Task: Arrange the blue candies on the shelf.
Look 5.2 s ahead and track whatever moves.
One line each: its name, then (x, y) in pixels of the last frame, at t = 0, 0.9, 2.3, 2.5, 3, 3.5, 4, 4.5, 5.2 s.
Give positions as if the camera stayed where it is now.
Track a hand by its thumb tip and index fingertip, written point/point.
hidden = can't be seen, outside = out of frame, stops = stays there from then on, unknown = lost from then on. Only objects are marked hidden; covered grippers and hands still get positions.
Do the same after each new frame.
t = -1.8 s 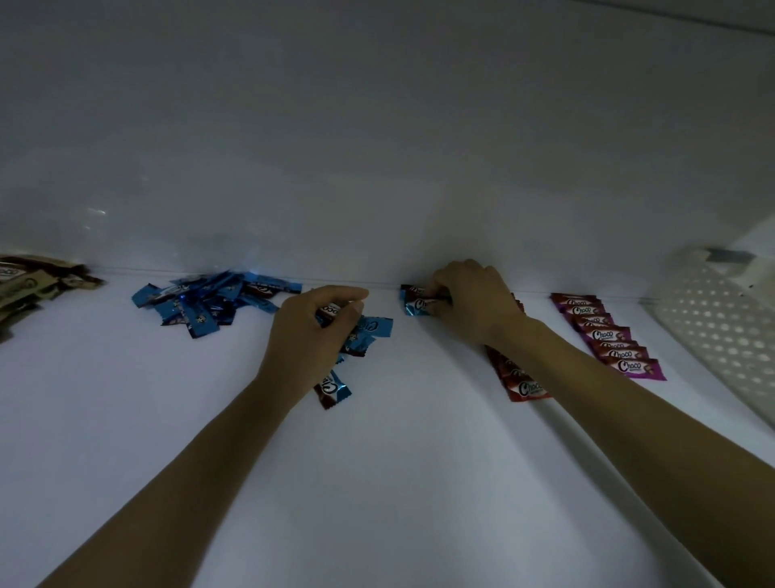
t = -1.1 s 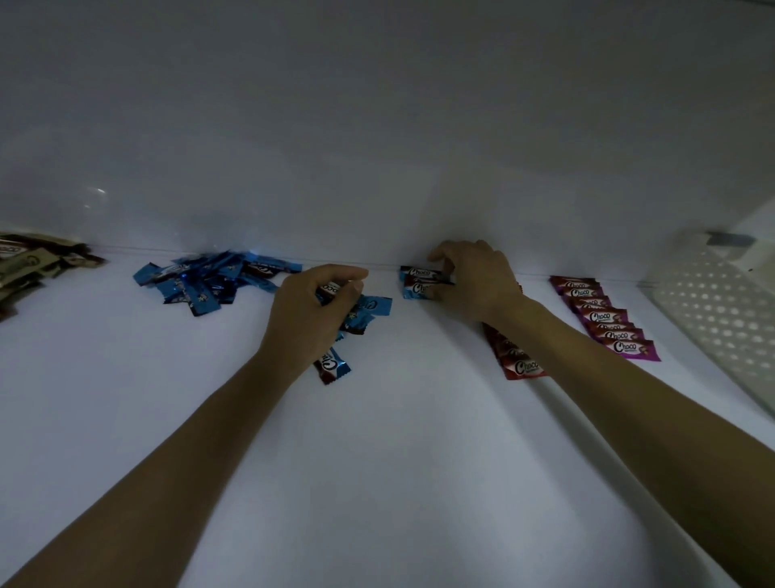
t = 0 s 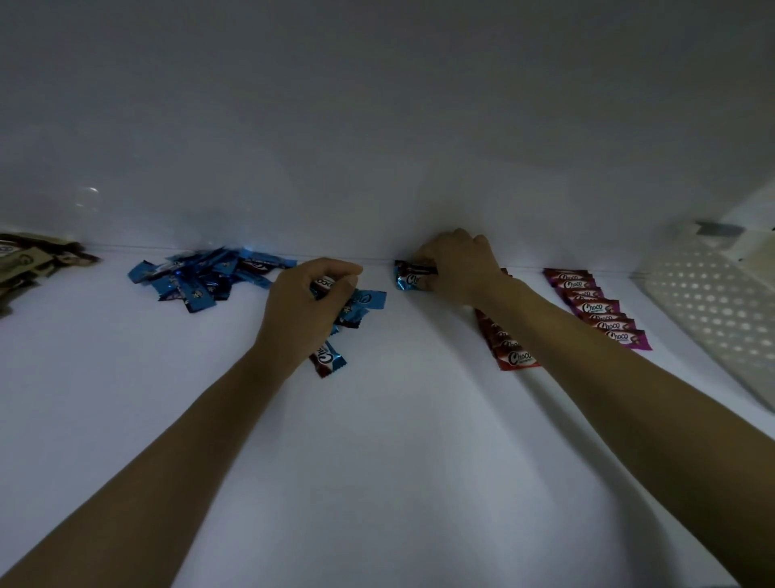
bunch of blue candies: (340, 307) (341, 307) (320, 278) (319, 277) (343, 264) (337, 278) stops
blue Choco candy: hidden hidden (350, 322) (361, 312) (333, 297) (403, 286) (418, 315) (422, 285) (422, 285)
left hand: (351, 274)/(360, 268) (349, 276)/(359, 269) (315, 246)/(324, 235) (312, 247)/(320, 235) (319, 233)/(363, 251) (361, 264)/(369, 259) (363, 270)/(369, 261) stops
right hand: (417, 273)/(414, 260) (430, 271)/(422, 265) (340, 335)/(343, 319) (358, 319)/(356, 312) (336, 286)/(324, 282) (398, 272)/(397, 271) (417, 295)/(419, 294) (429, 268)/(424, 264) (421, 273)/(421, 259)

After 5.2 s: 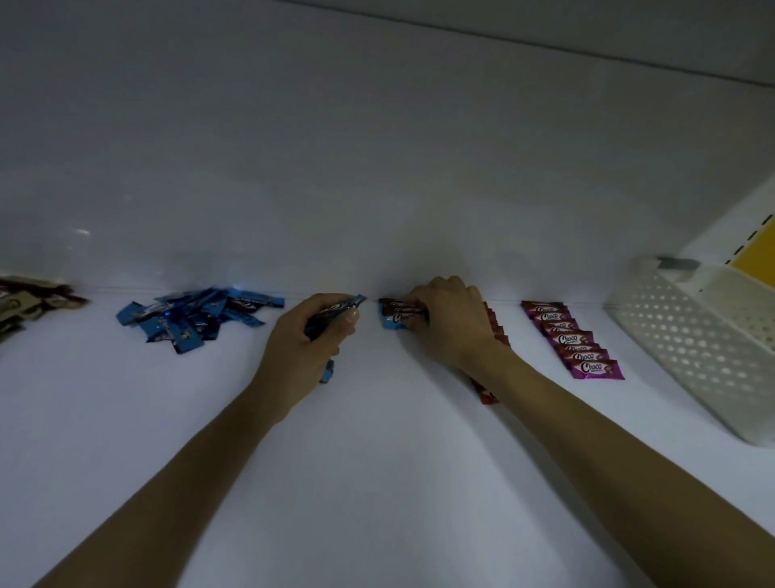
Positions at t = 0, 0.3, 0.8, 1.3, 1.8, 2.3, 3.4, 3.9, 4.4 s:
bunch of blue candies: (328, 319) (328, 319) (337, 321) (328, 320) (331, 324) (328, 324) (329, 325) (332, 325) (345, 343)
blue Choco candy: hidden hidden hidden (373, 314) (389, 313) (402, 323) (407, 342) (408, 330) (408, 330)
left hand: (352, 311)/(356, 301) (351, 312)/(357, 301) (358, 316)/(365, 285) (352, 313)/(360, 289) (355, 316)/(363, 297) (350, 316)/(357, 297) (351, 316)/(360, 298) (357, 316)/(365, 296) (375, 343)/(354, 272)
right hand: (405, 309)/(404, 295) (405, 310)/(404, 298) (366, 298)/(354, 319) (382, 321)/(372, 306) (384, 311)/(392, 312) (404, 319)/(409, 311) (412, 322)/(409, 312) (413, 318)/(419, 302) (364, 326)/(375, 330)

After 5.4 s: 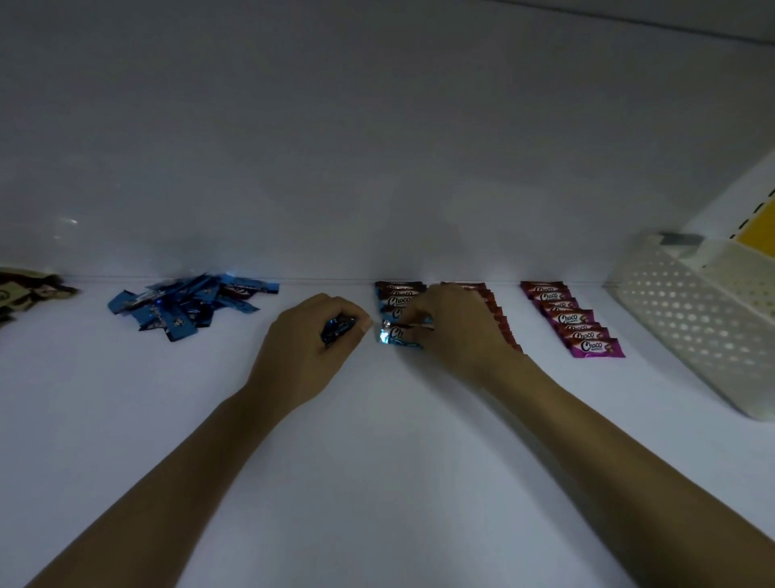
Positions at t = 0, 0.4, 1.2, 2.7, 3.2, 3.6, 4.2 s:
bunch of blue candies: (337, 329) (313, 302) (322, 324) (330, 309) stops
blue Choco candy: hidden hidden (360, 292) (412, 337) (412, 333) (411, 326) (406, 331)
left hand: (364, 321)/(367, 319) (335, 277)/(351, 286) (333, 293)/(349, 288) (342, 302)/(338, 304) (343, 300)/(337, 297) (345, 301)/(339, 302) (351, 306)/(344, 301)
right hand: (396, 320)/(396, 312) (372, 308)/(376, 298) (358, 304)/(361, 323) (414, 314)/(412, 322) (401, 328)/(407, 314) (402, 324)/(408, 304) (410, 320)/(414, 304)

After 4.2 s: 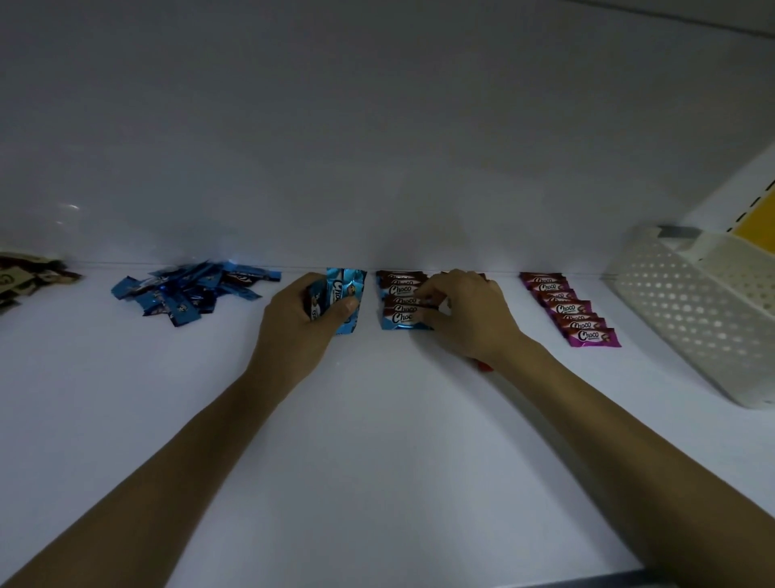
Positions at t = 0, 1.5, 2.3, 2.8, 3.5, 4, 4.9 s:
bunch of blue candies: (338, 298) (338, 298) (339, 297) (338, 297) (339, 295) (323, 292) (328, 292)
blue Choco candy: hidden hidden hidden hidden hidden (379, 287) (405, 331)
left hand: (354, 293)/(346, 288) (352, 295)/(347, 288) (353, 295)/(348, 287) (354, 295)/(347, 287) (355, 293)/(348, 282) (348, 286)/(348, 277) (338, 285)/(352, 268)
right hand: (411, 308)/(415, 292) (403, 304)/(411, 280) (407, 294)/(405, 278) (404, 299)/(409, 292) (409, 293)/(409, 289) (382, 287)/(380, 292) (404, 333)/(407, 327)

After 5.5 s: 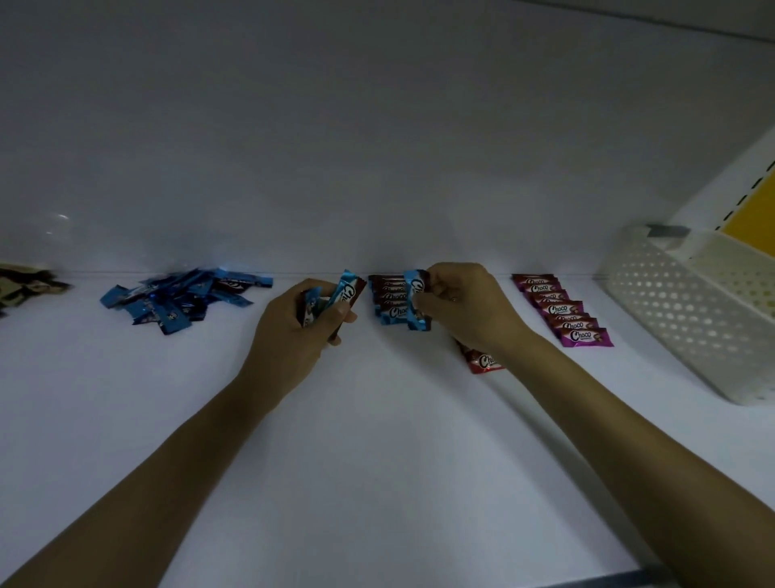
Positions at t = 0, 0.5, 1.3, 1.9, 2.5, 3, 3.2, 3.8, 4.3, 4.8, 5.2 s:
bunch of blue candies: (327, 301) (325, 300) (315, 302) (310, 308) (308, 311) (309, 316) (306, 315) (329, 311) (339, 325) (316, 316) (324, 308)
blue Choco candy: (417, 299) (403, 333) (402, 324) (402, 324) (402, 324) (402, 324) hidden hidden hidden hidden hidden
blue Choco candy: (343, 297) (342, 293) (350, 296) (404, 351) (399, 356) (412, 341) (409, 332) hidden hidden (404, 331) (404, 331)
blue Choco candy: hidden hidden hidden hidden hidden hidden hidden (342, 305) (383, 291) (387, 373) (404, 362)
left hand: (343, 299)/(345, 291) (338, 300)/(344, 286) (346, 295)/(340, 302) (319, 313)/(334, 285) (325, 288)/(339, 282) (328, 283)/(345, 309) (328, 283)/(332, 308) (356, 322)/(352, 285) (363, 321)/(366, 315) (330, 316)/(340, 302) (310, 326)/(345, 295)
right hand: (417, 297)/(424, 300) (395, 326)/(390, 311) (377, 307)/(378, 298) (391, 359)/(395, 341) (401, 364)/(407, 366) (407, 332)/(411, 315) (405, 320)/(409, 304) (349, 316)/(339, 302) (382, 307)/(394, 312) (395, 363)/(397, 345) (399, 353)/(404, 340)

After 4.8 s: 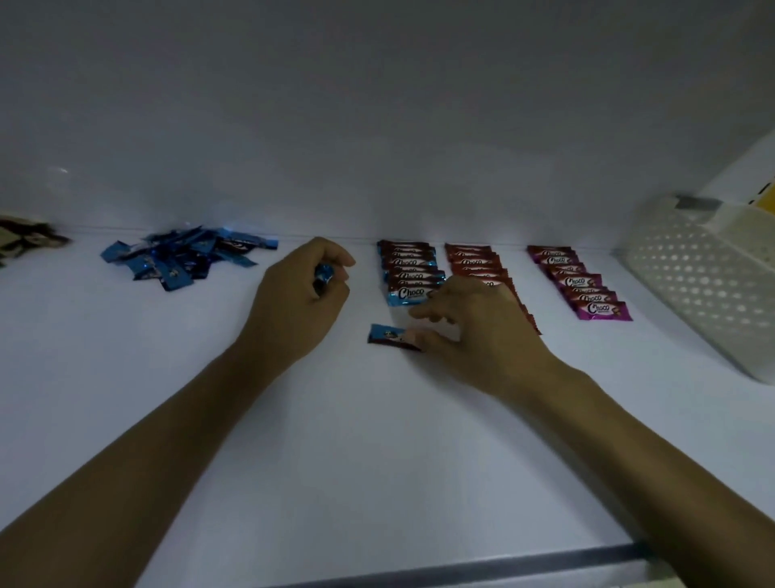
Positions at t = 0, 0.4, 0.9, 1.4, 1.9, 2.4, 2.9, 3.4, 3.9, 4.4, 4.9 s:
bunch of blue candies: (323, 276) (332, 268) (332, 263) (342, 273) (335, 278) (331, 286) (319, 282) (343, 263) (347, 285) (340, 288) (337, 292)
blue Choco candy: (396, 337) (414, 326) (422, 279) (417, 305) (416, 302) (416, 302) hidden hidden hidden hidden hidden
blue Choco candy: hidden hidden hidden (357, 264) (378, 259) (429, 329) (413, 308) (416, 309) stops
blue Choco candy: hidden hidden hidden hidden hidden hidden (319, 303) (340, 303) (459, 317) (422, 338) (416, 334)
left hand: (337, 278)/(348, 262) (316, 287)/(354, 254) (325, 280)/(352, 229) (361, 272)/(364, 278) (383, 275)/(386, 275) (333, 276)/(354, 243) (326, 255)/(344, 221) (349, 248)/(367, 215) (363, 269)/(367, 227) (351, 267)/(360, 235) (341, 268)/(356, 247)
right hand: (404, 327)/(407, 310) (408, 317)/(414, 305) (431, 293)/(427, 287) (414, 278)/(413, 274) (386, 265)/(384, 266) (425, 317)/(419, 309) (405, 295)/(413, 297) (340, 296)/(346, 290) (439, 292)/(436, 301) (400, 339)/(396, 322) (432, 323)/(423, 315)

